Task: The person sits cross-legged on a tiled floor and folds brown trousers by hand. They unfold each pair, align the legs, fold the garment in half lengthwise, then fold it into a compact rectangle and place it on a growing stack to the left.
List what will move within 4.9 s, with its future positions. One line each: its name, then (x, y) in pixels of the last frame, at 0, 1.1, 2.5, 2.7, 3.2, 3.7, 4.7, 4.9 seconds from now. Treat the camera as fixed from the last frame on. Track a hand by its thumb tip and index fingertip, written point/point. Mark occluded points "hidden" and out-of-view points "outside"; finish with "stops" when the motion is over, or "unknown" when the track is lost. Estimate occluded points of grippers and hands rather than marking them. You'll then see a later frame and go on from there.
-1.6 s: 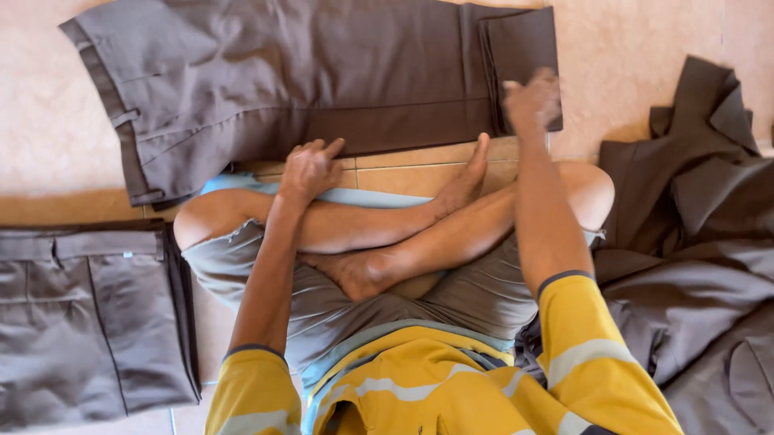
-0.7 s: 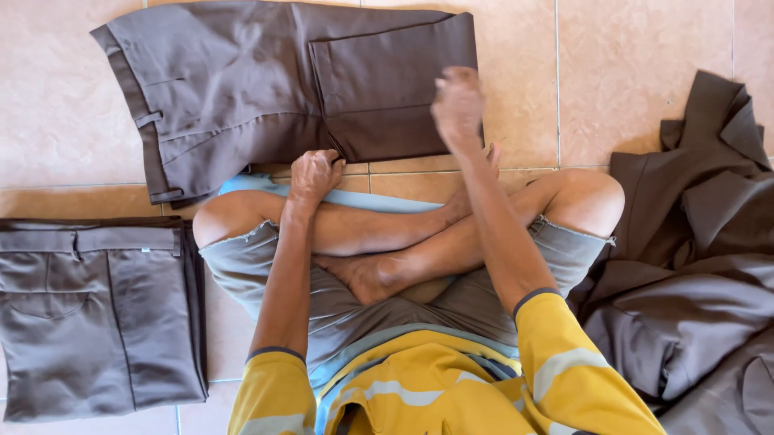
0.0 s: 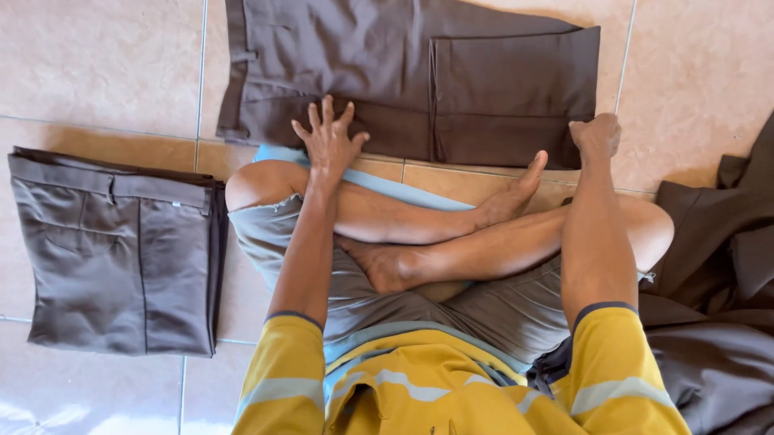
brown trousers: (409, 82) (388, 74) (393, 74) (424, 74) (418, 84) (387, 81) stops
left hand: (365, 140)/(351, 109) (400, 114)/(395, 110) (432, 162)/(441, 161) (364, 115)/(341, 112) (325, 124)/(312, 119) (443, 152)/(401, 125) stops
right hand: (571, 127)/(592, 129) (552, 113)/(568, 114) (476, 120)/(487, 122) (507, 122)/(510, 131) (486, 133)/(497, 136) (480, 125)/(476, 136) (519, 54)/(505, 73) (506, 45)/(515, 36)

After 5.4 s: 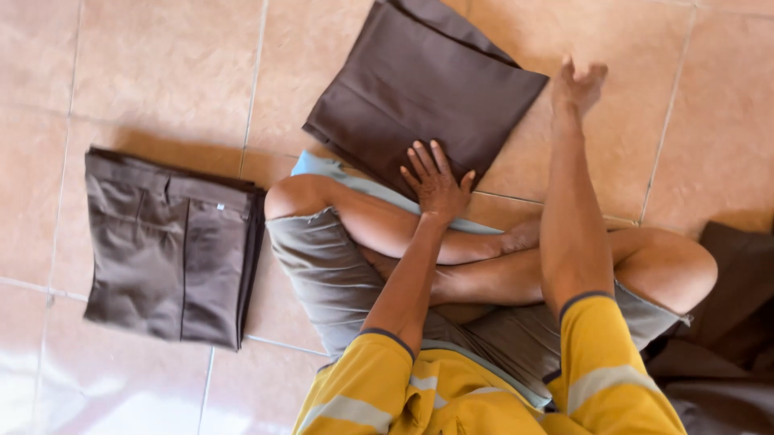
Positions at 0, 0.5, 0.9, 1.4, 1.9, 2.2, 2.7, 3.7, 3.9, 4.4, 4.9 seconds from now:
brown trousers: (423, 97) (440, 102) (448, 102) (455, 107) (383, 65) (453, 98) (458, 103) (467, 93) (464, 99) (453, 108) (454, 113)
left hand: (472, 172)/(432, 144) (457, 158)/(440, 149) (381, 106)/(349, 107) (388, 81)/(378, 77) (494, 50)/(496, 14) (468, 195)/(471, 162) (427, 176)/(417, 149) (429, 120)/(417, 89) (431, 133)/(412, 103) (428, 147)/(405, 117) (389, 125)/(368, 109)
right hand: (563, 67)/(585, 70) (523, 145)/(539, 144) (500, 144)/(530, 129) (496, 143)/(519, 133) (495, 145)/(515, 137) (521, 153)/(525, 152) (483, 156)/(503, 164) (478, 122)/(504, 96) (474, 129)/(506, 95) (498, 133)/(522, 110) (527, 135)/(542, 144)

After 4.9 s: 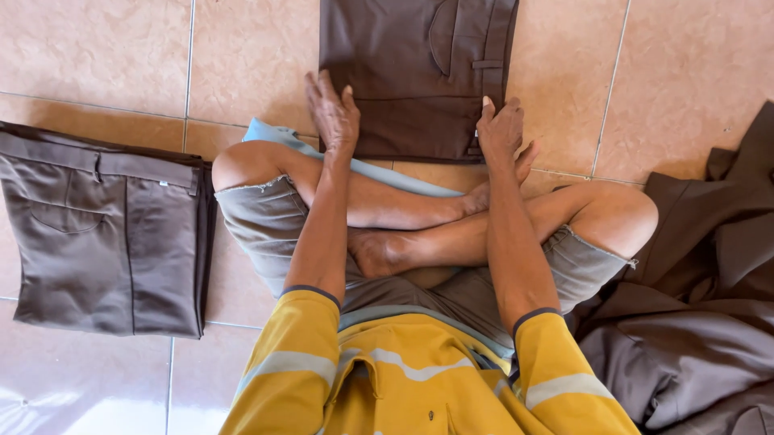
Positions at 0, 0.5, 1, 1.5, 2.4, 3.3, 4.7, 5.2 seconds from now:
brown trousers: (416, 73) (405, 64) (132, 105) outside (68, 263) (93, 261) stops
left hand: (350, 90)/(326, 74) (339, 88)/(319, 77) (78, 135)/(77, 154) (40, 350)/(65, 351) (133, 308)/(104, 327) (172, 119)/(113, 115) outside outside
right hand: (490, 98)/(505, 107) (484, 78)/(495, 79) (272, 0)/outside (65, 163)/(65, 142) (140, 183)/(137, 153) (318, 50)/(343, 9) outside outside

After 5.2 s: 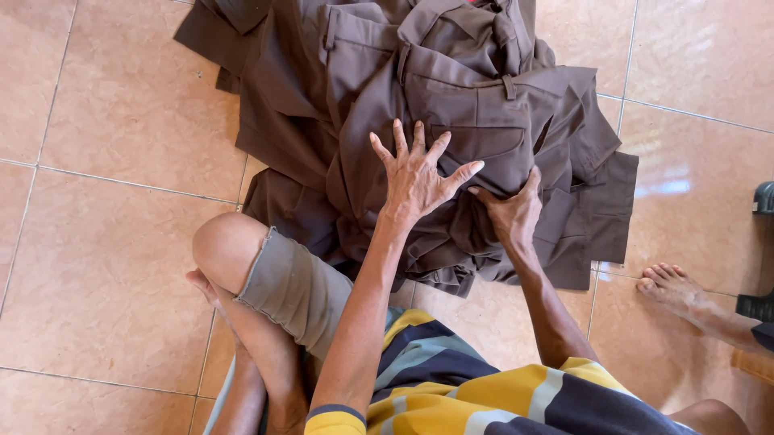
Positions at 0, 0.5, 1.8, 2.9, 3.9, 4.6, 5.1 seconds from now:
brown trousers: (460, 130) (449, 137) (200, 183) (141, 351) outside (148, 400) outside
left hand: (477, 167)/(448, 134) (469, 179)/(443, 144) (101, 260)/(85, 262) outside outside (212, 377)/(186, 379) outside
right hand: (474, 186)/(534, 158) (430, 218)/(449, 199) (155, 238)/(126, 202) (183, 306)/(173, 279) outside (142, 356)/(118, 352) (74, 379)/(108, 365)

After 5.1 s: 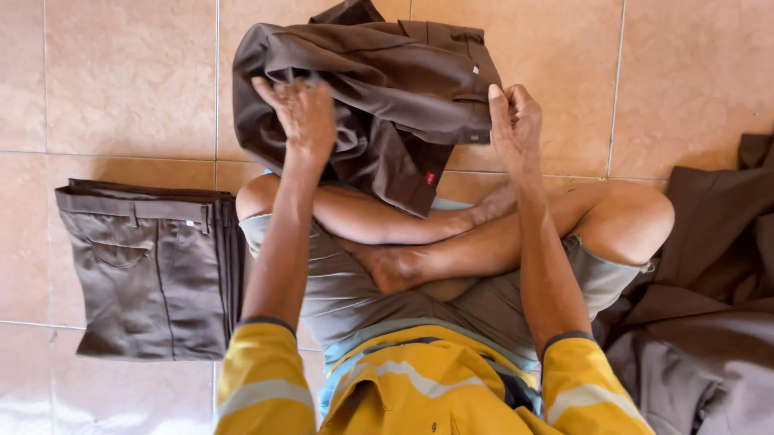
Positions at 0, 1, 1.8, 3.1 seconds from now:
brown trousers: (360, 103) (351, 111) (353, 123) (356, 107)
left hand: (319, 106)/(324, 94) (432, 154)/(433, 119) (307, 115)/(308, 110) (368, 72)/(369, 68)
right hand: (493, 88)/(501, 114) (439, 151)/(430, 143) (425, 187)/(425, 182) (429, 158)/(430, 136)

